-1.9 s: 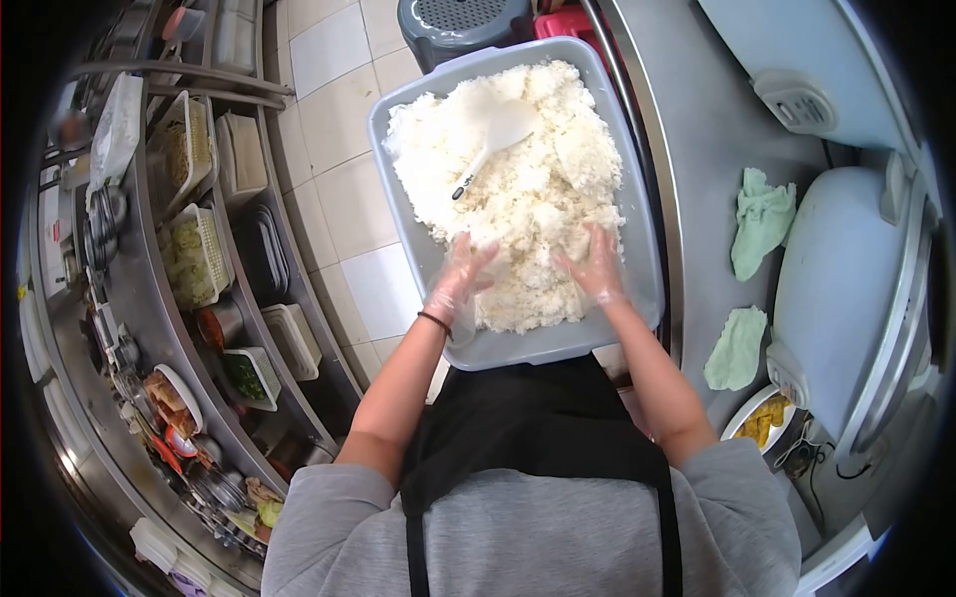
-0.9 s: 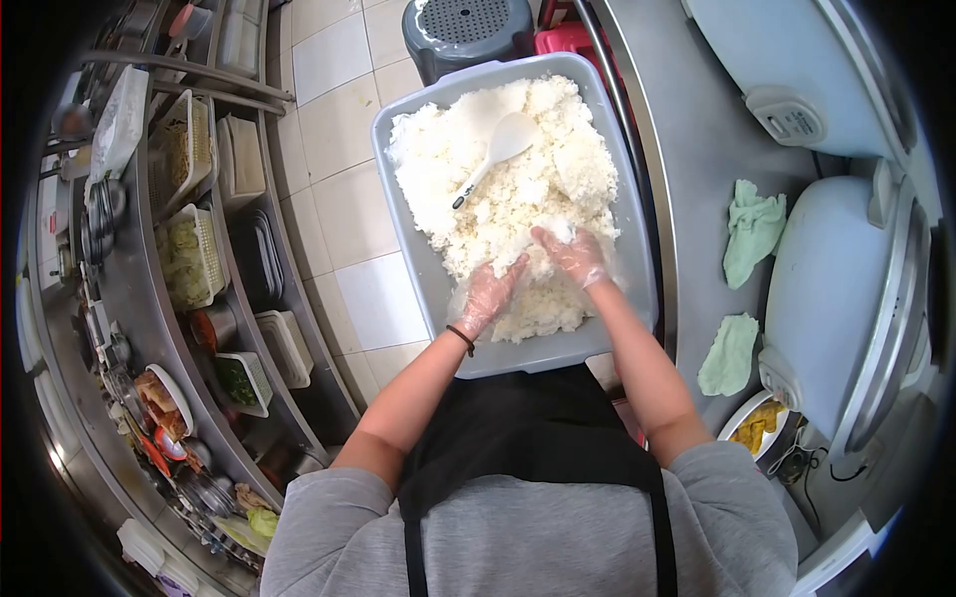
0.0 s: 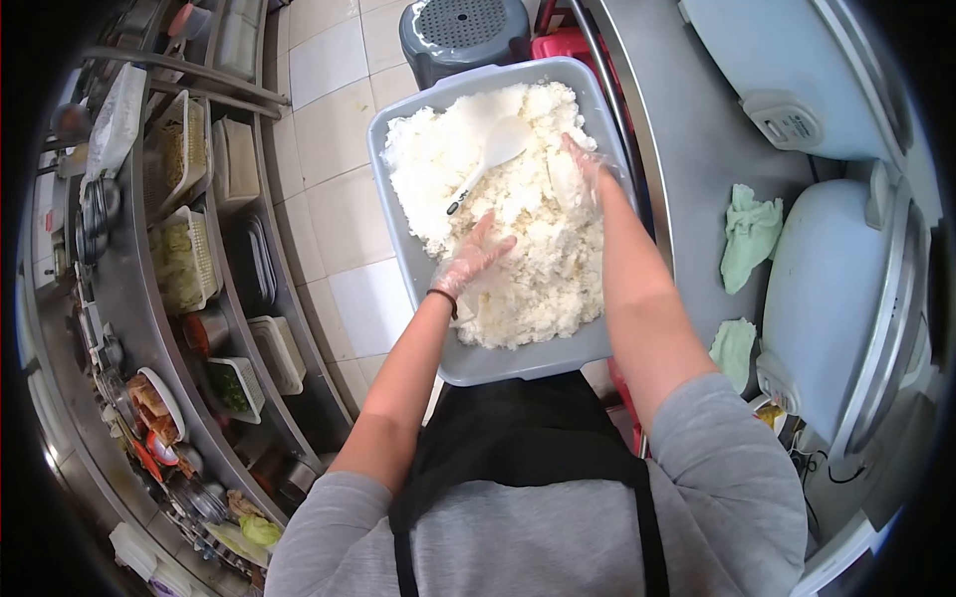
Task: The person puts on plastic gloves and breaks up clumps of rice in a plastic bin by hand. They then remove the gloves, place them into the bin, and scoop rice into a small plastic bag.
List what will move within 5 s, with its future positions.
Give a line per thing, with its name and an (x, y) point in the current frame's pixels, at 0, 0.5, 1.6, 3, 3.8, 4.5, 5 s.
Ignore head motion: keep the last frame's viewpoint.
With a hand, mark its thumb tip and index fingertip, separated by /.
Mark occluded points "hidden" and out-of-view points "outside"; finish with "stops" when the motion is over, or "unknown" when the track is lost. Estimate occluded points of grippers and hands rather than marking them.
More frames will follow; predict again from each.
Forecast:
left hand: (517, 242)/(489, 211) (492, 225)/(488, 222) (511, 263)/(521, 225) (537, 247)/(532, 237) (522, 266)/(502, 250) (518, 266)/(526, 267) (510, 259)/(512, 254)
right hand: (564, 134)/(566, 144) (491, 260)/(519, 208) (525, 264)/(523, 230) (547, 233)/(553, 216) (523, 289)/(542, 240) (525, 272)/(531, 254) (547, 267)/(559, 246)

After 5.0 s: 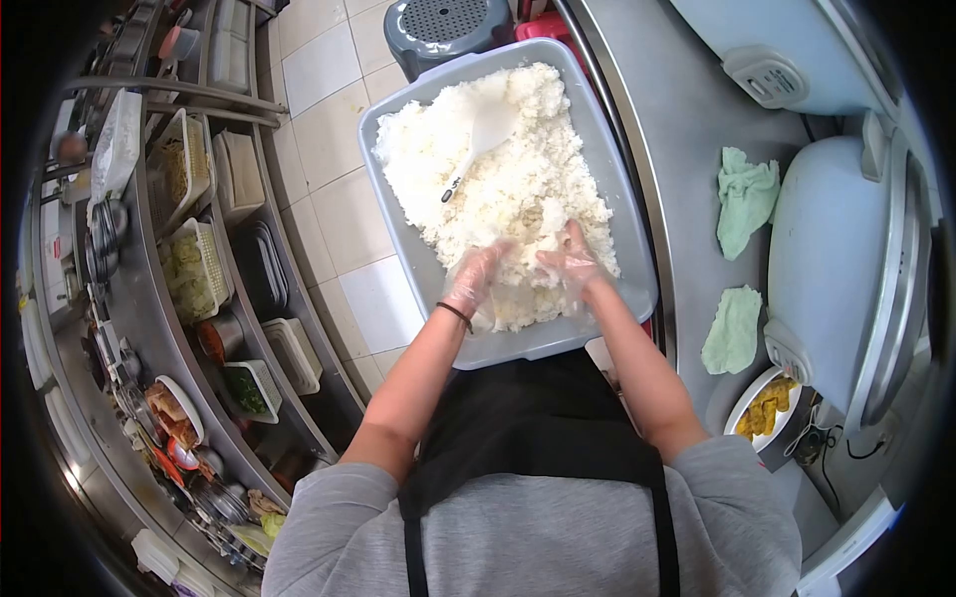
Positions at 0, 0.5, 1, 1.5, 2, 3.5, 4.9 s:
white plastic rice paddle: (481, 142) (481, 142) (481, 142) (481, 142) (481, 142) (481, 142) (525, 188)
left hand: (502, 239)/(505, 235) (524, 255)/(500, 229) (505, 281)/(484, 255) (522, 260)/(510, 253) (466, 221)/(440, 226) (510, 231)/(509, 212) (534, 253)/(520, 251)
right hand: (539, 244)/(552, 224) (565, 223)/(562, 211) (543, 288)/(548, 267) (538, 252)/(548, 248) (545, 147)/(569, 153) (570, 211)/(549, 204) (522, 212)/(540, 180)

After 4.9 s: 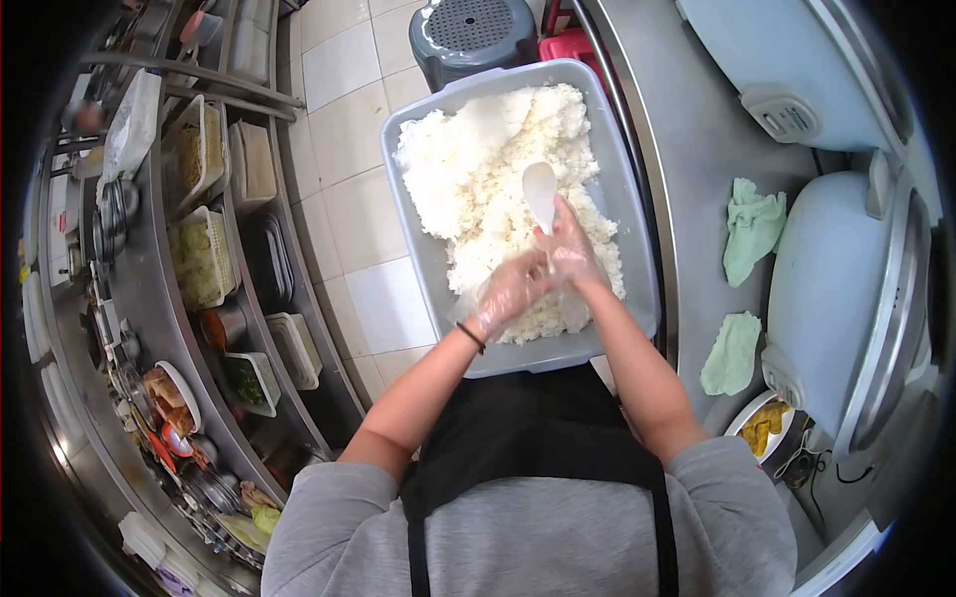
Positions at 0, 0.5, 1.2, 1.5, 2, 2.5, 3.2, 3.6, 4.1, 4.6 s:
white plastic rice paddle: (542, 204) (564, 222) (600, 251) stops
left hand: (548, 269)/(535, 266) (470, 244)/(452, 239) (504, 221)/(506, 221) (515, 248)/(516, 246) (507, 226)/(520, 226) (447, 233)/(447, 240) (478, 232)/(485, 231) (513, 233)/(516, 228) (490, 208)/(501, 205) (494, 215)/(488, 213)
right hand: (538, 229)/(558, 199) (596, 260)/(618, 228) (503, 244)/(513, 211) (512, 247)/(524, 206) (560, 217)/(563, 205) (451, 177)/(453, 153) (482, 271)/(463, 226) (526, 247)/(518, 225) (533, 233)/(540, 205) (566, 213)/(568, 199)

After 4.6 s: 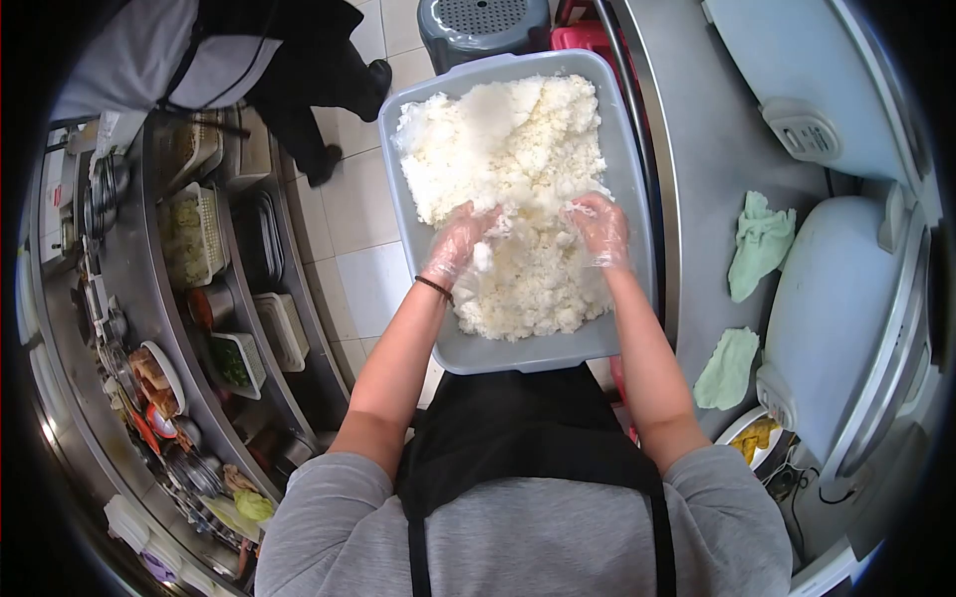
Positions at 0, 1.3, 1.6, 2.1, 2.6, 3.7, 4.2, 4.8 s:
left hand: (494, 209)/(487, 204) (505, 205)/(497, 210) (489, 224)/(468, 218) (463, 189)/(464, 208) (493, 192)/(486, 200) (488, 233)/(471, 216) (492, 195)/(500, 202) (520, 235)/(510, 216)
right hand: (570, 212)/(573, 197) (533, 215)/(542, 199) (549, 193)/(565, 174) (568, 147)/(585, 145) (520, 200)/(537, 198) (563, 159)/(582, 145) (522, 217)/(525, 203) (548, 187)/(556, 179)

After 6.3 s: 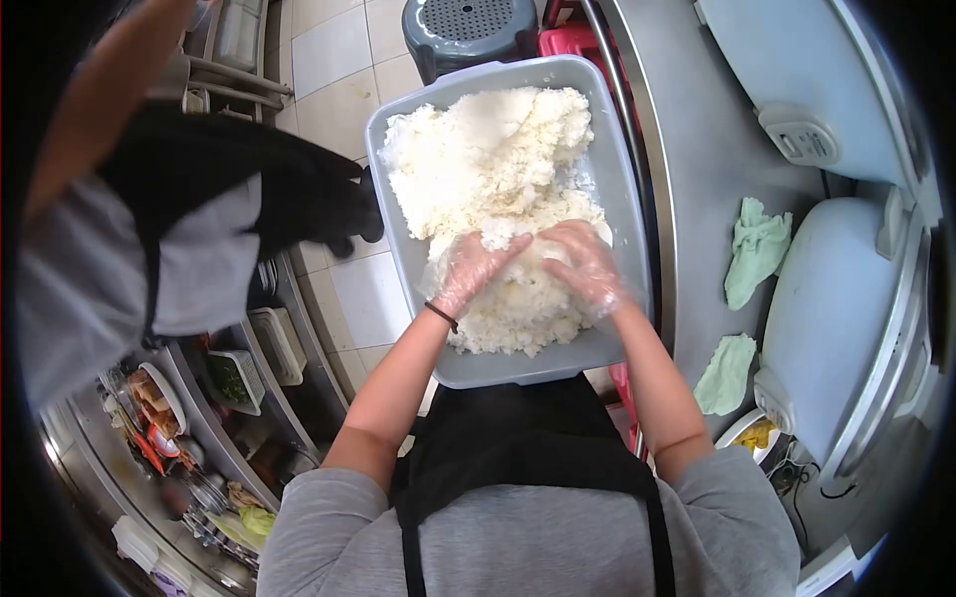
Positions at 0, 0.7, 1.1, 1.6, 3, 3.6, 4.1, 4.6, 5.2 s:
white plastic rice paddle: hidden (605, 258) (574, 222) (491, 148) (550, 156) (560, 234) (522, 188) (570, 224) (576, 226)
left hand: (525, 238)/(517, 234) (445, 194)/(405, 191) (446, 198)/(417, 182) (475, 212)/(464, 220) (445, 209)/(420, 203) (486, 228)/(469, 213) (462, 228)/(432, 208) (485, 238)/(472, 216) (457, 209)/(427, 187)
right hand: (546, 257)/(557, 225) (611, 263)/(605, 236) (610, 241)/(603, 218) (507, 149)/(506, 141) (525, 154)/(527, 149) (522, 234)/(531, 227) (503, 188)/(502, 181) (534, 223)/(546, 222) (550, 216)/(557, 216)

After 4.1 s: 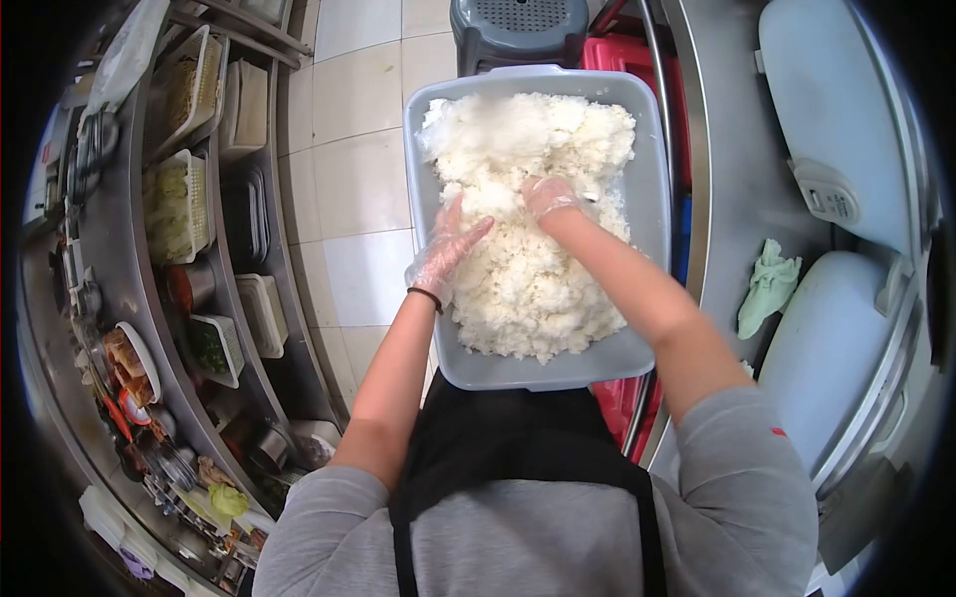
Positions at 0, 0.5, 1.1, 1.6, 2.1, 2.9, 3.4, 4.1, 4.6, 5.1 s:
white plastic rice paddle: (562, 194) (609, 239) (613, 241) (637, 156) (586, 224) (636, 136) (610, 139) (598, 274) (638, 294) (638, 294)
left hand: (500, 225)/(466, 199) (520, 238)/(505, 213) (502, 205)/(468, 177) (474, 181)/(458, 182) (491, 199)/(492, 199) (507, 197)/(470, 176) (469, 189)/(483, 189) (546, 240)/(546, 223) (570, 262)/(549, 218) (559, 217)/(543, 203)
right hand: (540, 191)/(539, 183) (572, 231)/(581, 232) (589, 227)/(592, 227) (611, 147)/(612, 142) (570, 215)/(570, 213) (624, 129)/(621, 119) (607, 142)/(615, 146) (564, 275)/(563, 274) (623, 230)/(640, 207) (588, 163)/(601, 129)

